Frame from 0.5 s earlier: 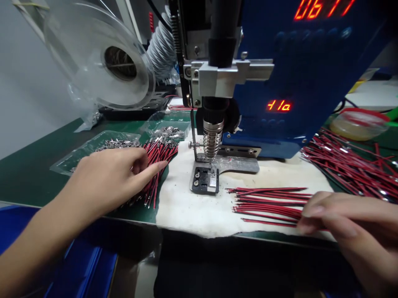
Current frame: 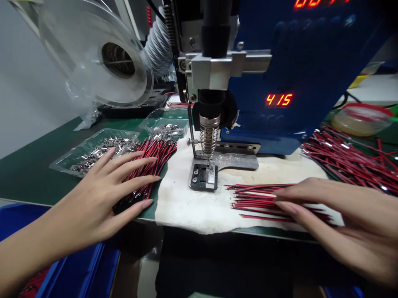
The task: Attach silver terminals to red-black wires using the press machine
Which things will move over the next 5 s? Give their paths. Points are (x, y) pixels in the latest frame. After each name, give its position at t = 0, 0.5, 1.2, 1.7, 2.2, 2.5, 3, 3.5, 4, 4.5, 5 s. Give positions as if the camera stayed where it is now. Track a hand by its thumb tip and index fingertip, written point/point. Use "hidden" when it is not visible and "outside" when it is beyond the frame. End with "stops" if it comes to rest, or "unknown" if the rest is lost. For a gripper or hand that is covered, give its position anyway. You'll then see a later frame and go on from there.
red-black wire: hidden hidden hidden hidden (258, 198) (236, 172) (230, 166) stops
silver terminal: hidden hidden hidden hidden (193, 153) (199, 160) (204, 162) (206, 164) (204, 164) (206, 164) (208, 165)
left hand: (148, 198)/(160, 181) (108, 156)/(103, 150) (121, 156)/(110, 161) unknown
right hand: (285, 208)/(279, 201) (263, 195)/(244, 183) (262, 217)/(250, 216) (259, 216)/(251, 215) (259, 206)/(256, 207) (232, 169)/(232, 169) (218, 166)/(219, 168) (218, 168)/(217, 169) (220, 167)/(218, 172) (220, 168)/(218, 171) (219, 167)/(216, 169)

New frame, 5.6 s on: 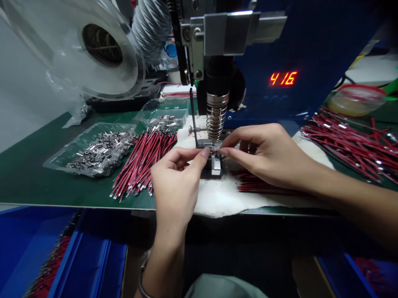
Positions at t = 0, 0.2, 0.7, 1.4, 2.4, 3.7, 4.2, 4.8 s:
right hand: (223, 151)/(220, 154) (223, 151)/(220, 155) (224, 152)/(221, 155) (224, 151)/(221, 156) (224, 151)/(221, 157) (229, 154)/(221, 158) stops

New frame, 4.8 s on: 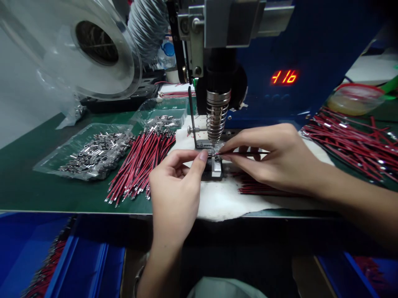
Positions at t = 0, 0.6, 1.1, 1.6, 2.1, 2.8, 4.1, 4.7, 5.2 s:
left hand: (209, 153)/(206, 157) (209, 153)/(205, 157) (209, 153)/(205, 158) (210, 153)/(206, 158) (209, 154)/(205, 158) (209, 153)/(204, 158) (207, 152)/(207, 164) stops

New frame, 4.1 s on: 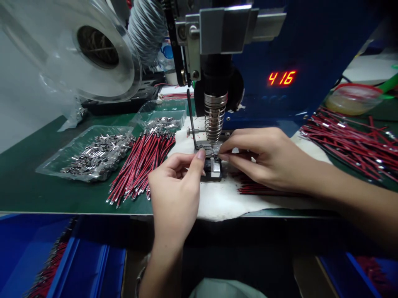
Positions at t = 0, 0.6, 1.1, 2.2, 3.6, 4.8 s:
red-black wire: (236, 155) (235, 154) (235, 155) (236, 155) (237, 154) (191, 168)
silver terminal: (208, 155) (208, 155) (208, 155) (208, 155) (209, 155) (152, 146)
left hand: (206, 153)/(206, 165) (206, 153)/(206, 165) (206, 153)/(206, 166) (206, 154)/(205, 163) (206, 154)/(205, 164) (202, 172)/(206, 180)
right hand: (228, 157)/(220, 159) (229, 156)/(217, 158) (229, 156)/(218, 158) (228, 157)/(216, 158) (227, 157)/(219, 158) (242, 193)/(226, 164)

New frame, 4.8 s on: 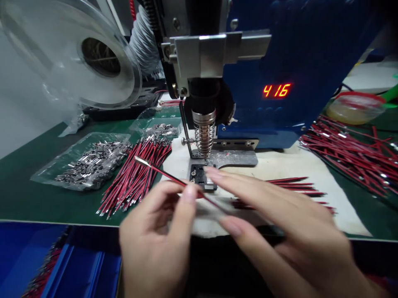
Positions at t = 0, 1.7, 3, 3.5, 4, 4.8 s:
left hand: (192, 188)/(197, 196) (123, 220)/(117, 176) (96, 167)/(92, 162) (109, 164)/(100, 167) (107, 164)/(99, 164) (123, 162)/(116, 158)
right hand: (231, 216)/(216, 183) (279, 229)/(275, 222) (271, 197)/(254, 189) (261, 189)/(246, 191) (266, 189)/(255, 189) (264, 195)/(250, 190)

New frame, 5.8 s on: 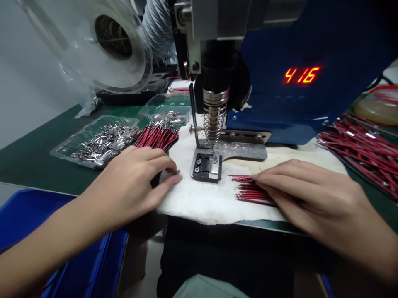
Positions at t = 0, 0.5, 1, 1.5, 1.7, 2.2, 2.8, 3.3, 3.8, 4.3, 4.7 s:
silver terminal: (178, 173) (188, 176) (200, 150) (206, 151) (207, 152) stops
red-black wire: hidden (256, 179) (239, 165) (239, 153) (239, 154) (239, 155) (239, 156) (237, 159) (238, 160) (236, 157) (238, 155)
left hand: (180, 179)/(175, 174) (184, 178)/(185, 177) (201, 150)/(199, 148) (206, 151)/(205, 149) (205, 150)/(205, 149) (207, 150)/(203, 151) stops
right hand: (269, 189)/(255, 183) (270, 196)/(253, 194) (232, 170)/(233, 175) (226, 156)/(223, 157) (229, 158)/(223, 158) (227, 159)/(220, 158) (231, 160)/(217, 161) (232, 160)/(218, 161) (234, 162)/(218, 165) (231, 160)/(215, 160) (225, 158)/(217, 160)

